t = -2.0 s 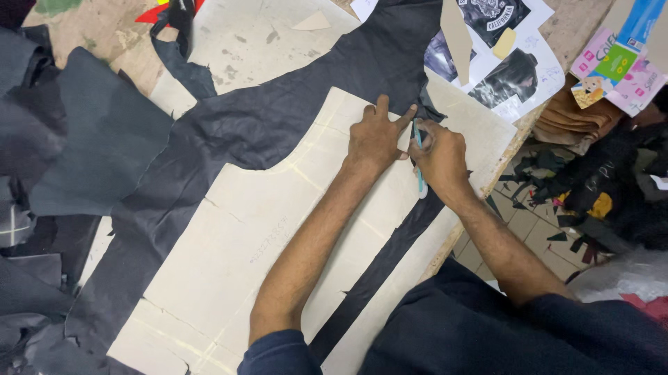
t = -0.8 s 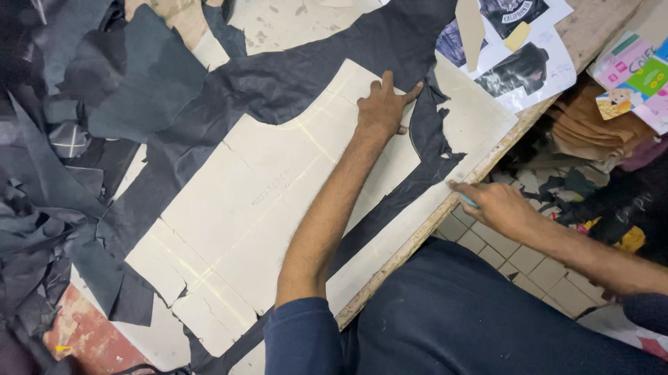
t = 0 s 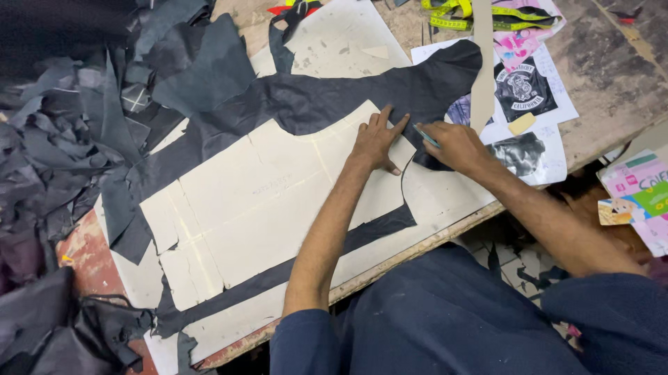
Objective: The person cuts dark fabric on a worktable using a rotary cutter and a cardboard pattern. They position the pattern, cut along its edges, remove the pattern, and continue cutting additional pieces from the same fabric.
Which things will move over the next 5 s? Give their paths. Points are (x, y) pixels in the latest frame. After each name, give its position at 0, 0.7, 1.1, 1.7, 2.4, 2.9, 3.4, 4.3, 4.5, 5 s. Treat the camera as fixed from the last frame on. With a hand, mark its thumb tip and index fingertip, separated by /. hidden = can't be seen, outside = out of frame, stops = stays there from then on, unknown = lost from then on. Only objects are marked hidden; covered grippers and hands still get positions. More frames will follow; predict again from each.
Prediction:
teal utility cutter: (426, 136) (422, 154) (437, 156) (400, 213) (194, 287) (194, 280) (228, 341) (316, 221) (331, 233) (256, 188)
large cardboard vest pattern: (273, 198) (273, 198) (273, 198) (273, 198) (273, 198) (273, 198) (273, 198) (287, 183) (295, 175) (201, 154)
ragged grey leather scrap: (188, 352) (188, 352) (188, 352) (188, 352) (188, 352) (188, 352) (188, 352) (146, 346) (161, 351) (161, 351)
small curved black leather offcut: (428, 156) (427, 174) (443, 186) hidden hidden hidden hidden hidden hidden hidden
left hand: (396, 179)/(407, 115) (392, 180)/(400, 113) (390, 177)/(395, 109) (290, 274)/(273, 265) (173, 263)/(183, 248) (193, 272)/(196, 252) (184, 274)/(184, 254) (193, 275)/(186, 278) (187, 263)/(180, 262) outside
right hand: (425, 145)/(418, 126) (426, 155)/(413, 142) (448, 157)/(438, 146) (398, 219)/(394, 205) (193, 294)/(190, 277) (191, 284)/(188, 271) (225, 348)/(223, 330) (320, 232)/(312, 210) (327, 246)/(324, 219) (278, 179)/(241, 170)

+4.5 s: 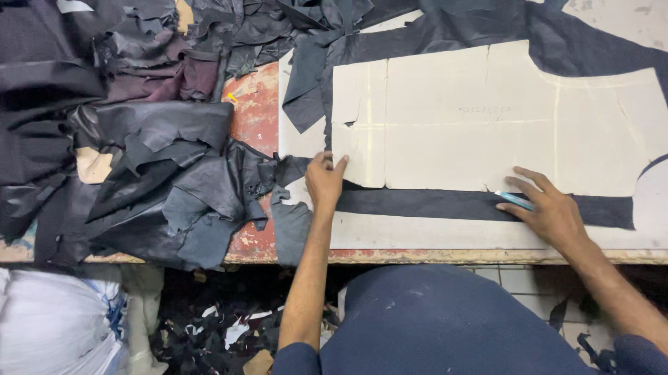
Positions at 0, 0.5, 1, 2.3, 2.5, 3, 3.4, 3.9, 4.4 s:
teal utility cutter: (514, 199) (480, 113) (403, 175) (477, 167) (554, 161) (563, 160) (636, 146) outside hidden
large cardboard vest pattern: (491, 125) (444, 50) (386, 50) stops
left hand: (346, 159)/(334, 155) (274, 13)/outside (326, 164)/(311, 154) (315, 164)/(310, 162) (309, 162)/(306, 162) (516, 187)/(510, 136) (518, 194)/(498, 137) (517, 193)/(505, 163) (484, 203)/(477, 175)
right hand: (500, 210)/(511, 182) (503, 115)/(483, 86) (382, 178)/(376, 168) (454, 183)/(437, 170) (518, 176)/(502, 165) (512, 184)/(499, 168) (588, 170)/(566, 160) (661, 165)/outside outside

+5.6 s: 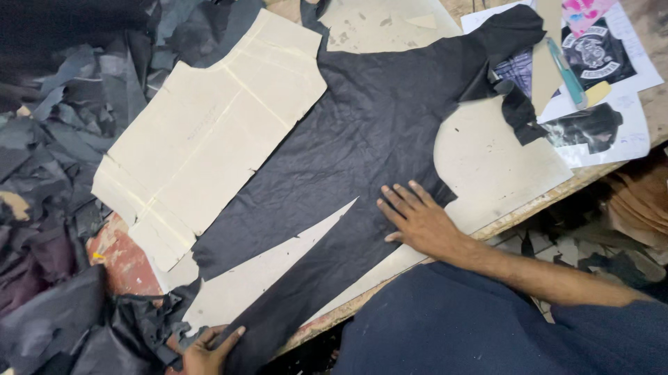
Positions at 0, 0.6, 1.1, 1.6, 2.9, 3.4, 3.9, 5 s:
large cardboard vest pattern: (212, 135) (212, 135) (212, 135) (212, 135) (251, 87) hidden hidden hidden
large dark leather sheet: (344, 130) (344, 130) (344, 130) (344, 130) (344, 130) (305, 149) (318, 141) (347, 233)
long dark leather panel with grey underside: (350, 248) (360, 240) (357, 239) (358, 182) hidden (343, 74) stops
left hand: (241, 332)/(236, 328) (220, 324)/(215, 337) (213, 324)/(201, 329) (249, 221)/(240, 198) unknown
right hand: (387, 240)/(382, 201) (399, 167)/(421, 119) (473, 127)/(474, 116) (447, 104)/(449, 110) outside outside (462, 90)/(479, 55) (489, 220)/(502, 172)

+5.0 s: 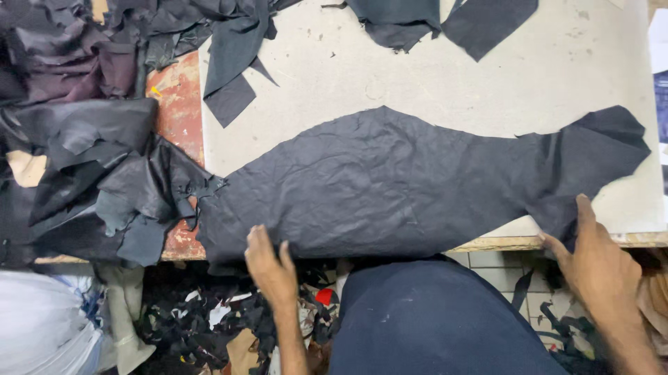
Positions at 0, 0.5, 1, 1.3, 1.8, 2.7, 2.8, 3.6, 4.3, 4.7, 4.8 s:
large dark leather sheet: (391, 187) (377, 194) (406, 189) (393, 186) (378, 194) (389, 182) (387, 191) (394, 145) stops
long dark leather panel with grey underside: (491, 21) (491, 21) (491, 21) (491, 21) (491, 21) (491, 21) (491, 21) (491, 21) outside outside outside
left hand: (287, 245)/(260, 228) (554, 208)/(557, 161) (399, 179)/(405, 144) (320, 146)/(318, 119) (309, 143)/(292, 136) (388, 166)/(399, 133) (388, 154)/(396, 121) (592, 200)/(585, 149) (543, 209)/(543, 196) outside outside
right hand: (546, 241)/(589, 202) (578, 268)/(593, 250) (519, 247)/(527, 215) (418, 242)/(425, 190) (373, 144)/(363, 111) (330, 218)/(319, 181) (386, 228)/(376, 188) (641, 111)/(635, 86) outside unknown

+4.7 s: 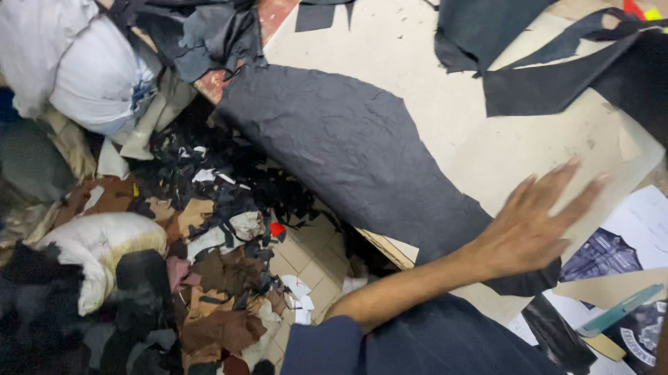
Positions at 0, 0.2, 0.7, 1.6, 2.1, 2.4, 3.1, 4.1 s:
long dark leather panel with grey underside: (634, 108) (600, 106) (576, 149) (399, 196) (411, 203) (424, 215) (400, 201) (396, 193)
left hand: (570, 237)/(596, 184) (630, 197)/(653, 159) (490, 105)/(488, 95) (317, 118)/(307, 108) (321, 109)/(313, 94) (311, 137)/(317, 132) (321, 105)/(322, 91) (321, 114)/(318, 90)

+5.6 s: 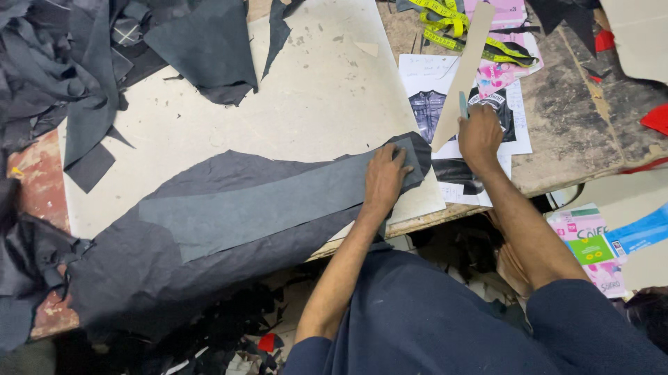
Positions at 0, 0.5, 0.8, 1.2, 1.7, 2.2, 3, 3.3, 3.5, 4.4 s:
teal utility cutter: (463, 107) (418, 150) (410, 140) (407, 140) (402, 139) (397, 139) hidden hidden hidden (181, 194)
curved cardboard strip: (464, 75) (464, 75) (464, 75) (464, 75) (464, 75) (464, 75) (466, 64) (467, 62) (468, 58) hidden
left hand: (410, 168)/(405, 149) (410, 180)/(403, 142) (404, 172)/(405, 141) (400, 167)/(405, 140) (411, 180)/(406, 132) (392, 186)/(390, 164) (394, 190)/(394, 156) (394, 186)/(394, 152) (396, 184)/(393, 151) (190, 216)/(160, 203)
right hand: (458, 117)/(469, 111) (420, 159)/(429, 159) (413, 157)/(420, 150) (414, 158)/(419, 156) (448, 200)/(450, 200) (413, 146)/(394, 139) (428, 141)/(415, 134) (423, 132)/(413, 127) (422, 132)/(407, 118) (172, 198)/(166, 195)

